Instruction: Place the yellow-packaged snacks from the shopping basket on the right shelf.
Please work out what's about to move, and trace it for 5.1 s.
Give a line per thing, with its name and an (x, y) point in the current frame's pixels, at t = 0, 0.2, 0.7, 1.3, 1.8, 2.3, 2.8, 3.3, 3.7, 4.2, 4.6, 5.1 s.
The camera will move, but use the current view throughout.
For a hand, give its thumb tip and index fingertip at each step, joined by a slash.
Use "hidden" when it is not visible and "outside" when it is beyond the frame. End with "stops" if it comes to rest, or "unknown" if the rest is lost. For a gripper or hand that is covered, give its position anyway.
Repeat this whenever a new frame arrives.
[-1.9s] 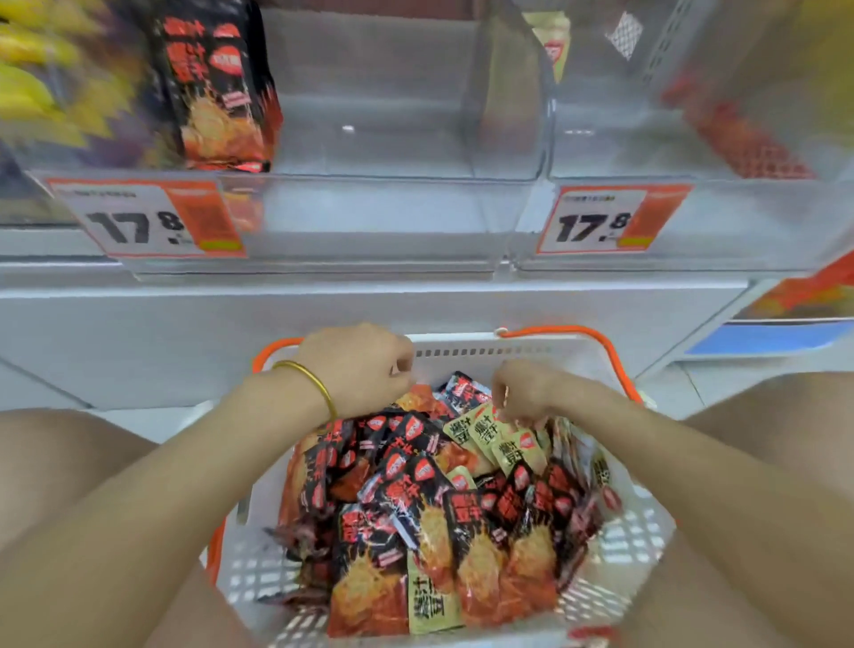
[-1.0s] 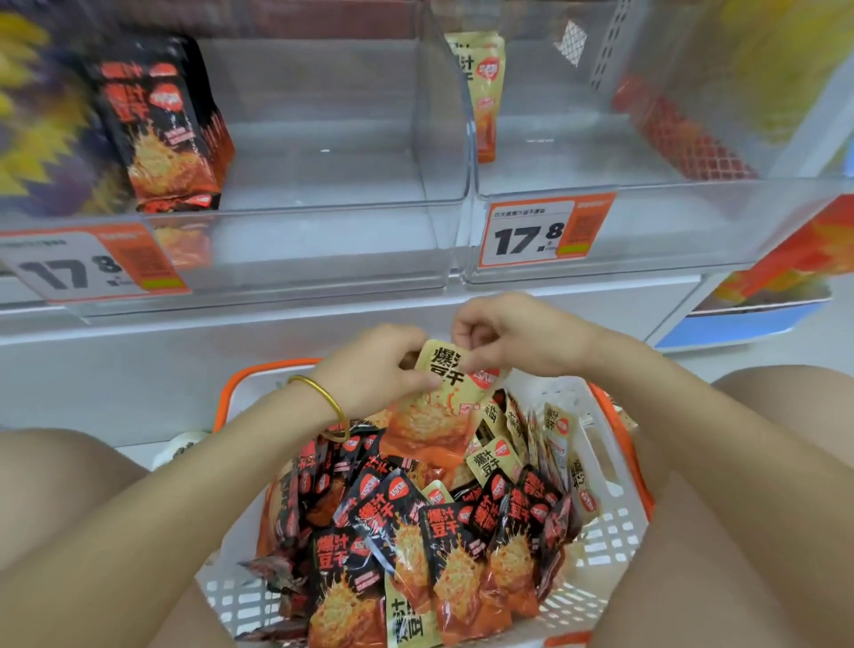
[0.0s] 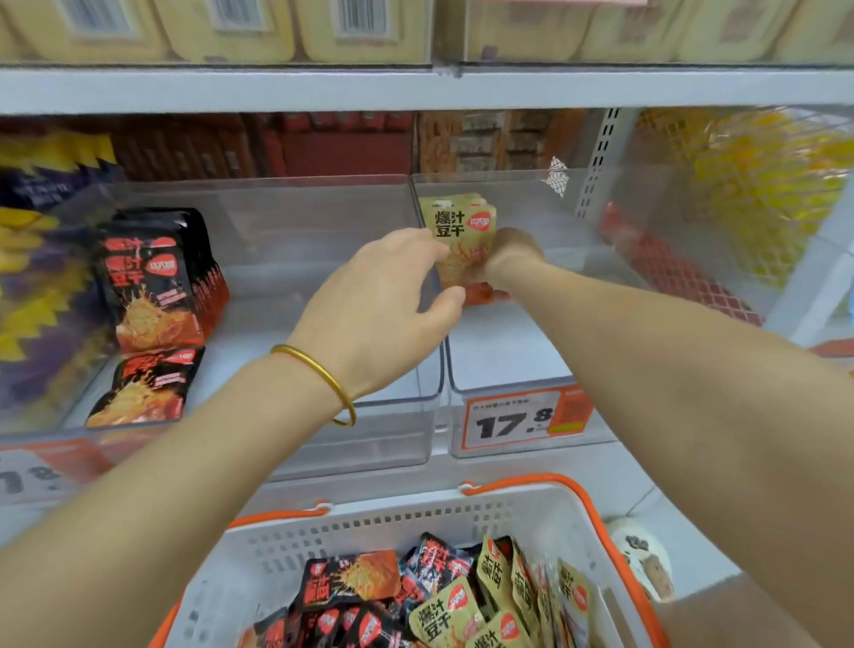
yellow dried tofu snack packet: (494, 575) (494, 575) (494, 575) (494, 575) (488, 603) (488, 534) (476, 265) (464, 259) (464, 259) (466, 275) stops
yellow dried tofu snack packet: hidden hidden hidden hidden hidden hidden (502, 586) (502, 586) (502, 586) (502, 586) (502, 586) (481, 567)
left hand: (462, 278)/(452, 233) (465, 282)/(454, 239) (448, 358)/(458, 330) (435, 573)/(446, 573) (449, 597)/(448, 561) (468, 528)/(477, 518) (473, 341)/(458, 274) (464, 340)/(460, 278) (465, 342)/(463, 274) (460, 525)/(468, 504) (435, 581)/(432, 586) (468, 604)/(457, 566)
right hand: (460, 274)/(476, 272) (454, 275)/(472, 271) (507, 293)/(536, 293) (518, 571)/(514, 581) (485, 552)/(478, 564) (502, 582)/(476, 536) (470, 301)/(478, 278) (454, 288)/(473, 284) (453, 295)/(473, 290) (529, 481)/(542, 476) (536, 580)/(529, 581) (482, 534)/(498, 536)

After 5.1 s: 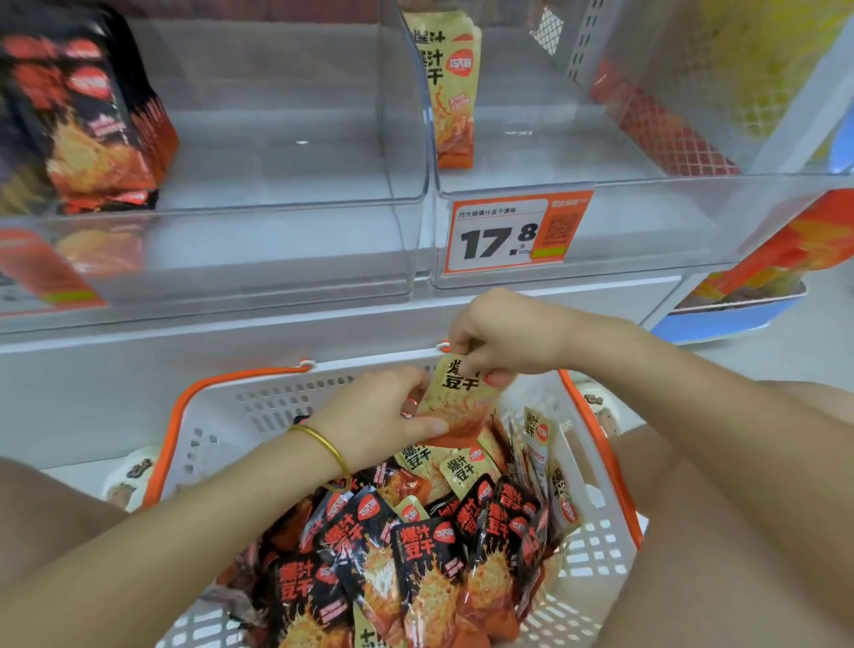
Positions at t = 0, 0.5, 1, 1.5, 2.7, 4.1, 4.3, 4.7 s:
yellow dried tofu snack packet: (459, 399) (472, 231) (467, 103) (450, 101) (447, 90) (447, 90) hidden hidden
yellow dried tofu snack packet: hidden hidden hidden hidden hidden (520, 54) (465, 124) (453, 104)
left hand: (448, 419)/(437, 394) (433, 231)/(428, 231) (448, 83)/(420, 37) (444, 84)/(422, 36) (434, 395)/(437, 407) (474, 80)/(433, 44) (467, 110)/(436, 54) (457, 109)/(440, 49)
right hand: (461, 366)/(477, 364) (493, 271)/(494, 270) (468, 127)/(478, 118) (443, 129)/(468, 128) (544, 421)/(528, 417) (513, 89)/(528, 74) (457, 140)/(479, 133) (443, 132)/(469, 131)

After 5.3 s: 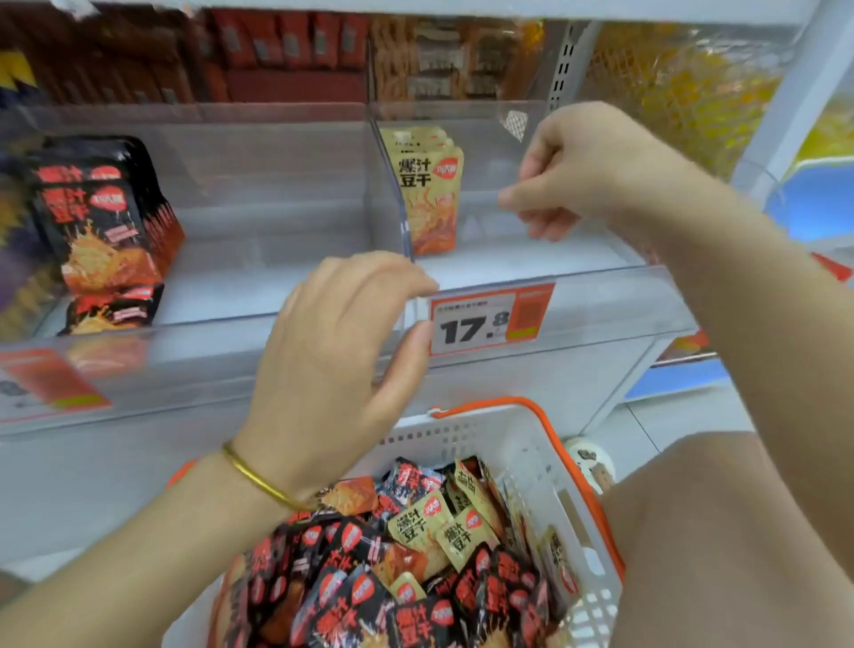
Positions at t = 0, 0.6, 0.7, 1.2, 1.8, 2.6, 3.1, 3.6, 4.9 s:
yellow dried tofu snack packet: hidden hidden hidden (428, 490) (500, 166) (438, 211) stops
yellow dried tofu snack packet: (467, 537) (467, 537) (467, 537) (467, 537) (467, 537) (467, 537) (467, 537) (467, 537) (501, 156)
left hand: (418, 313)/(425, 281) (399, 459)/(414, 458) (405, 464)/(415, 463) (430, 472)/(413, 466) (427, 212)/(410, 182) (429, 236)/(421, 199) (417, 234)/(417, 197) (398, 475)/(400, 482) (425, 218)/(403, 176)
right hand: (493, 200)/(522, 209) (463, 496)/(473, 497) (480, 481)/(477, 480) (447, 407)/(454, 429) (493, 198)/(493, 181) (420, 233)/(443, 222) (449, 204)/(483, 181) (465, 510)/(466, 500) (510, 166)/(510, 157)

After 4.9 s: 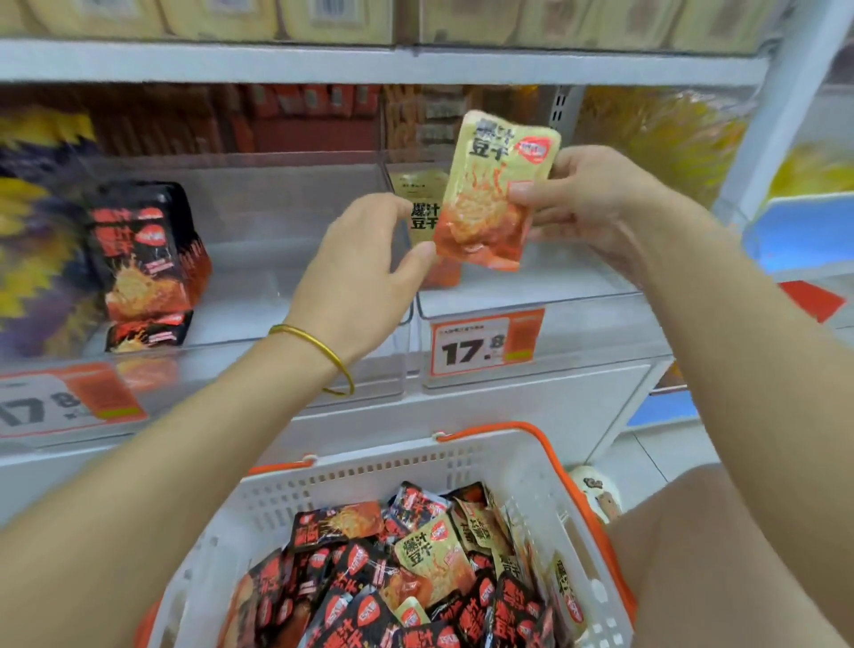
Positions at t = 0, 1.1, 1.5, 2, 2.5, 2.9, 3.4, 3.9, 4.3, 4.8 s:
yellow dried tofu snack packet: (492, 191) (435, 245) (435, 245) (435, 245) (435, 245) (435, 245) hidden hidden hidden hidden
yellow dried tofu snack packet: (435, 559) (435, 559) (435, 559) (433, 535) (448, 409) (466, 240) (439, 246) stops
left hand: (426, 244)/(408, 208) (418, 259)/(409, 219) (397, 471)/(406, 476) (394, 490)/(399, 465) (426, 355)/(420, 343) (433, 271)/(416, 228) (432, 277)/(420, 225) (428, 273)/(422, 219) (401, 447)/(409, 440) (382, 479)/(389, 478)
right hand: (501, 199)/(502, 192) (451, 230)/(484, 220) (433, 513)/(437, 498) (434, 499)/(443, 499) (463, 399)/(455, 385) (468, 258)/(475, 239) (438, 259)/(452, 252) (446, 249)/(474, 237) (455, 438)/(458, 435) (465, 528)/(468, 525)

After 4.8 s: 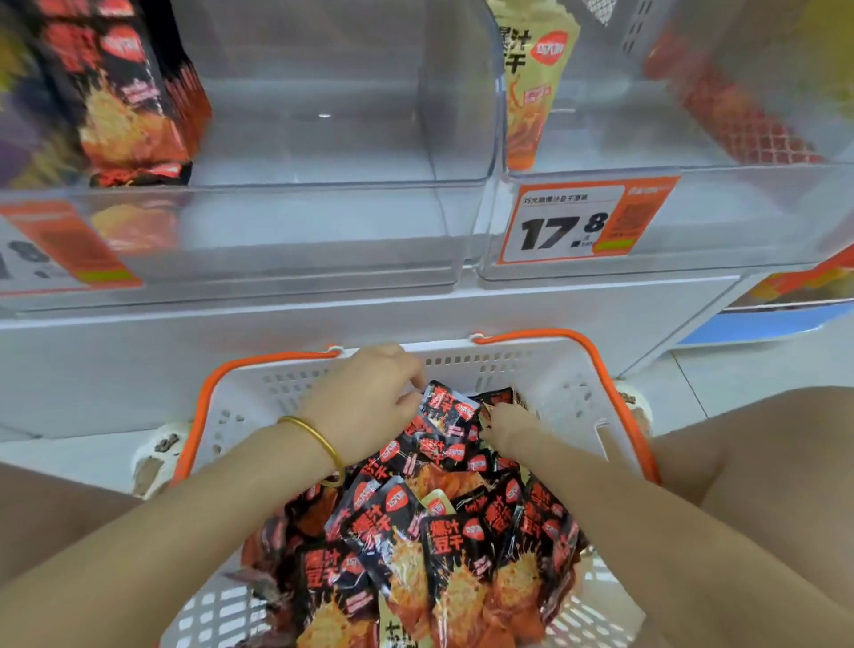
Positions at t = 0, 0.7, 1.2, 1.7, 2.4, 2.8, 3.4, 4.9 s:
yellow dried tofu snack packet: hidden (480, 378) (581, 235) (527, 116) (518, 95) stops
left hand: (419, 382)/(427, 380) (478, 399)/(462, 368) (493, 215)/(491, 195) (518, 123)/(508, 51) (513, 120)/(507, 50) (485, 382)/(498, 365) (462, 398)/(471, 392) (550, 99)/(520, 29)
right hand: (493, 432)/(496, 429) (490, 356)/(483, 373) (621, 209)/(586, 193) (522, 139)/(544, 123) (536, 89)/(586, 74) (553, 368)/(552, 373) (549, 435)/(543, 441) (692, 54)/(703, 43)

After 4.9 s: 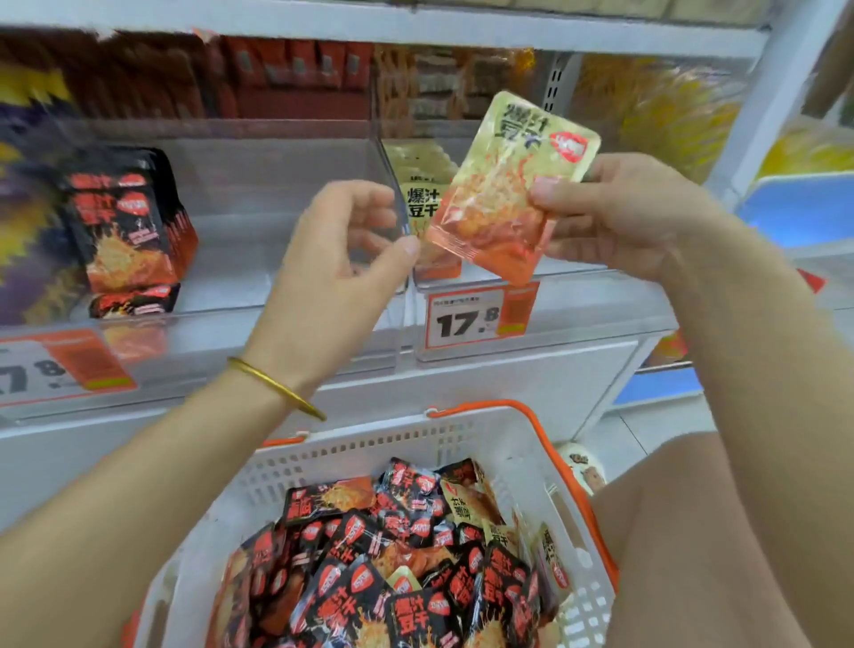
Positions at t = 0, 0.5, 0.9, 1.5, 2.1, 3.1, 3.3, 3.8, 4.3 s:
yellow dried tofu snack packet: (511, 188) (438, 230) (446, 306) (446, 306) (446, 306) (446, 306) (446, 306) (428, 310) (430, 222)
yellow dried tofu snack packet: hidden hidden hidden hidden hidden (584, 173) (587, 171) (557, 211) (551, 220)
left hand: (424, 250)/(406, 211) (422, 263)/(405, 191) (419, 259)/(405, 189) (438, 457)/(454, 413) (421, 449)/(437, 421) (456, 165)/(479, 155) (478, 245)/(506, 257) (469, 291)/(498, 302) (474, 244)/(484, 231)
right hand: (521, 212)/(525, 207) (437, 238)/(455, 229) (444, 231)/(471, 219) (452, 454)/(465, 450) (485, 498)/(486, 505) (597, 177)/(595, 167) (593, 170)/(600, 165) (569, 203)/(570, 203) (563, 213)/(564, 207)

